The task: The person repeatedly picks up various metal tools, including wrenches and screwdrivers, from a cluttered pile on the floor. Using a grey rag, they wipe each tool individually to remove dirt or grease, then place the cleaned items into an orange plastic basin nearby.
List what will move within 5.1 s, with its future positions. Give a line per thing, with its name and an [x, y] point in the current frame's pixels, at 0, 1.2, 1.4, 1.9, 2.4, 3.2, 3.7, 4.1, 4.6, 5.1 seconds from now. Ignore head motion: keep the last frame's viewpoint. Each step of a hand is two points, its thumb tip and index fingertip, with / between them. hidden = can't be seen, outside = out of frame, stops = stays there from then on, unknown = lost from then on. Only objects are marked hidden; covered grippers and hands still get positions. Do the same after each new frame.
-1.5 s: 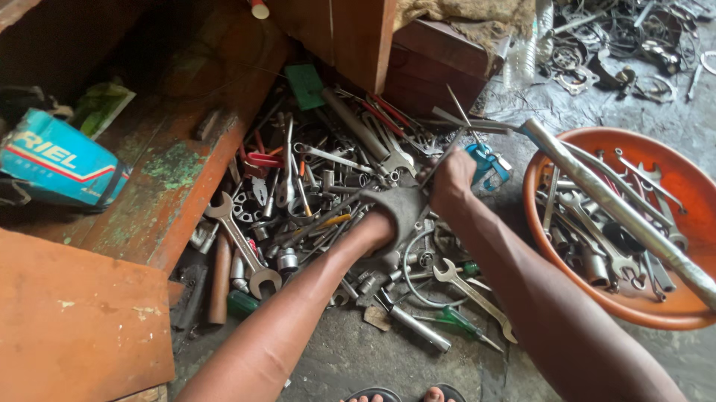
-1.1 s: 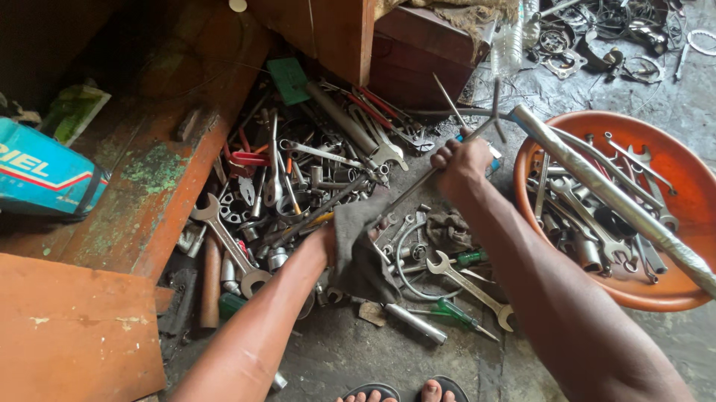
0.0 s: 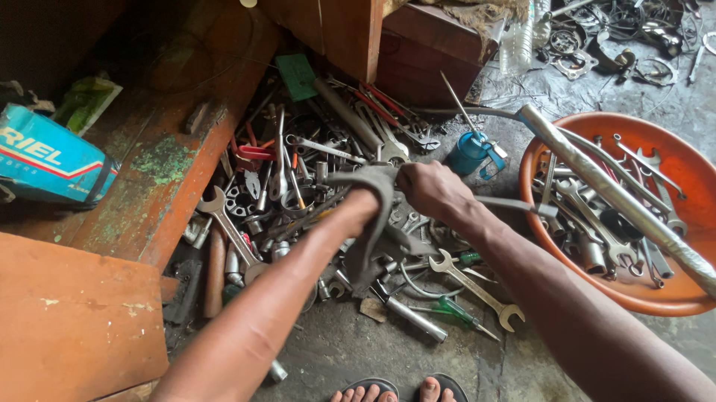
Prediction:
grey rag: [375, 212] [348, 203] [305, 178] [350, 189] [338, 165] [339, 191] [336, 177] [302, 169] [309, 171] [315, 186]
long T-handle socket wrench: [453, 195] [457, 195] [458, 191] [452, 197] [439, 209] [437, 203] [499, 190] [620, 209] [593, 218] [593, 218]
left hand: [388, 182]/[388, 194] [311, 157]/[332, 168] [265, 134]/[291, 146] [348, 135]/[361, 160] [355, 146]/[360, 165] [349, 160]/[350, 177] [347, 133]/[345, 155] [284, 131]/[301, 145] [301, 126]/[318, 142] [297, 153]/[316, 155]
right hand: [400, 175]/[405, 190] [392, 164]/[411, 192] [396, 160]/[408, 188] [366, 194]/[391, 211] [376, 202]/[381, 212] [366, 211]/[382, 221] [431, 183]/[428, 183] [586, 196]/[589, 191] [479, 194]/[474, 183] [417, 217]/[407, 212]

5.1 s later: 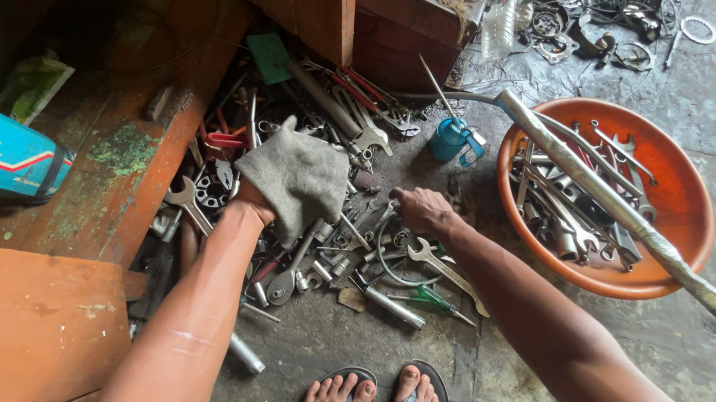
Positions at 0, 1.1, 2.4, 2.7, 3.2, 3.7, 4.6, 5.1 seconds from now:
grey rag: [295, 176] [304, 188] [339, 179] [325, 196] [324, 192] [323, 203] [331, 200] [341, 200]
small steel spanners: [384, 216] [402, 210] [353, 171] [346, 181] [346, 176] [356, 182] [360, 171] [362, 170]
left hand: [276, 142]/[296, 144] [302, 159]/[317, 165] [331, 142]/[350, 144] [317, 161]/[323, 178] [317, 155]/[319, 175] [320, 170]/[319, 187] [356, 193]/[346, 205] [346, 186]/[349, 191]
right hand: [403, 206]/[393, 201] [416, 216]/[424, 213] [352, 186]/[351, 189] [368, 185]/[364, 184] [371, 174]/[364, 177] [370, 174]/[368, 171] [372, 161]/[370, 162] [367, 168]/[366, 184]

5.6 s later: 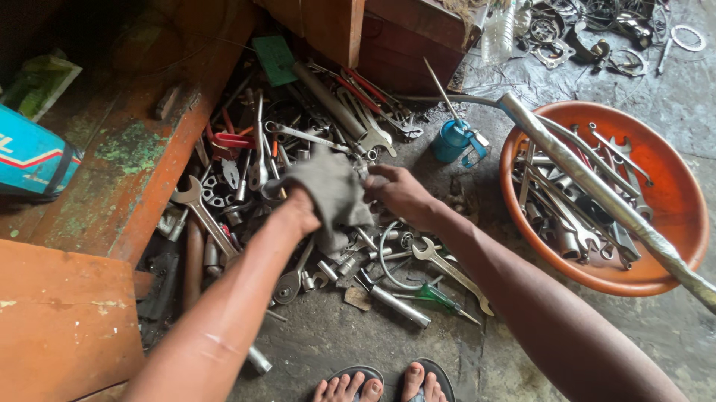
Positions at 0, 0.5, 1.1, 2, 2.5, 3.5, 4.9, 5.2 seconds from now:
grey rag: [330, 192] [332, 193] [330, 201] [321, 184] [294, 147] [282, 168] [319, 192] [313, 186]
small steel spanners: [362, 179] [359, 190] [361, 193] [388, 187] [537, 162] hidden hidden hidden
left hand: [346, 200]/[333, 199] [348, 173]/[346, 191] [345, 173]/[345, 188] [324, 150]/[328, 162] [284, 123]/[305, 124] [260, 138]/[284, 140] [324, 166]/[335, 167] [303, 161]/[321, 167]
right hand: [370, 183]/[364, 172] [364, 197]/[358, 186] [367, 203]/[355, 201] [409, 192]/[400, 197] [544, 158]/[533, 159] [382, 195]/[384, 193] [384, 211]/[384, 210] [384, 211]/[374, 200]

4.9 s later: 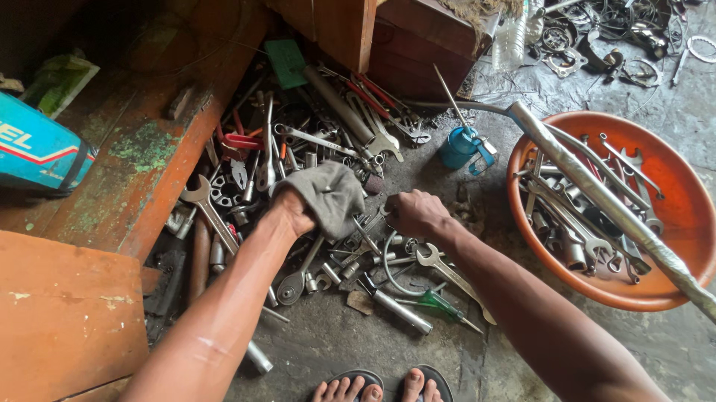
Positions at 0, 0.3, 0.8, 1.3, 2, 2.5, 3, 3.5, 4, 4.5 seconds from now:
grey rag: [328, 194] [322, 188] [311, 202] [324, 199] [534, 171] [404, 158] [350, 170] [353, 156] [340, 175] [334, 176]
bunch of slim steel spanners: [375, 220] [381, 214] [384, 215] [391, 212] hidden hidden [397, 161] [365, 182] [364, 173] [377, 170]
left hand: [333, 169]/[345, 170] [314, 163]/[331, 170] [316, 166]/[335, 185] [332, 177]/[340, 178] [565, 153]/[569, 176] [418, 101]/[410, 126] [356, 166]/[357, 171] [339, 131]/[349, 133] [329, 133]/[337, 142] [324, 144]/[328, 154]
right hand: [392, 216]/[392, 214] [392, 216]/[383, 205] [398, 215]/[399, 213] [408, 200]/[412, 200] [437, 224]/[439, 214] [426, 221]/[425, 201] [410, 162]/[403, 168] [365, 188]/[368, 195] [381, 187]/[380, 195] [400, 179]/[398, 187]

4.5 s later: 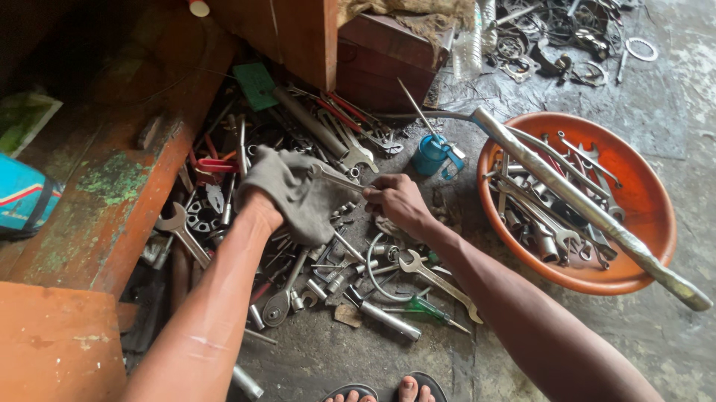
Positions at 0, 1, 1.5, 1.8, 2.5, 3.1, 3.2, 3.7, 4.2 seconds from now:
grey rag: [298, 192] [299, 206] [317, 212] [323, 213] [325, 211] [306, 196] [305, 196] [302, 208] [302, 198]
bunch of slim steel spanners: [340, 182] [334, 192] [329, 157] [317, 154] [311, 173] [322, 184] [324, 184] [337, 189] [339, 178]
left hand: [285, 161]/[290, 171] [298, 179]/[300, 184] [330, 183]/[326, 189] [331, 199]/[326, 191] [326, 178]/[334, 182] [300, 183]/[292, 175] [297, 155]/[299, 161] [299, 179]/[303, 183] [304, 171]/[308, 173]
right hand: [364, 189]/[364, 197] [357, 190]/[354, 196] [337, 196]/[331, 202] [348, 210]/[346, 200] [339, 192]/[350, 198] [340, 198]/[356, 209] [344, 198]/[358, 208] [362, 190]/[368, 193] [366, 180]/[367, 181]

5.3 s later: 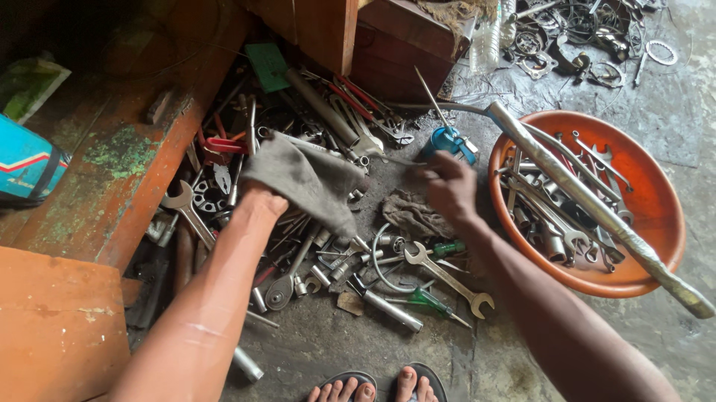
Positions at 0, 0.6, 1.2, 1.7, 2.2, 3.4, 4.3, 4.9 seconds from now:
grey rag: [304, 181] [285, 155] [255, 165] [264, 170] [263, 177] [330, 192] [341, 188] [334, 192]
bunch of slim steel spanners: [401, 162] [537, 190] hidden hidden hidden hidden hidden hidden
small metal socket bit: hidden hidden hidden hidden [338, 262] [348, 173] [366, 183] [362, 179]
left hand: [285, 137]/[299, 142] [275, 122]/[293, 132] [232, 142]/[253, 142] [240, 150]/[260, 148] [244, 159]/[264, 154] [330, 152]/[351, 170] [347, 164]/[357, 171] [345, 168]/[349, 179]
right hand: [430, 172]/[422, 173] [546, 195]/[560, 189] [361, 242]/[355, 239] [362, 248]/[362, 251] [344, 266]/[346, 265] [353, 171]/[349, 164] [371, 188]/[375, 183] [365, 184]/[367, 179]

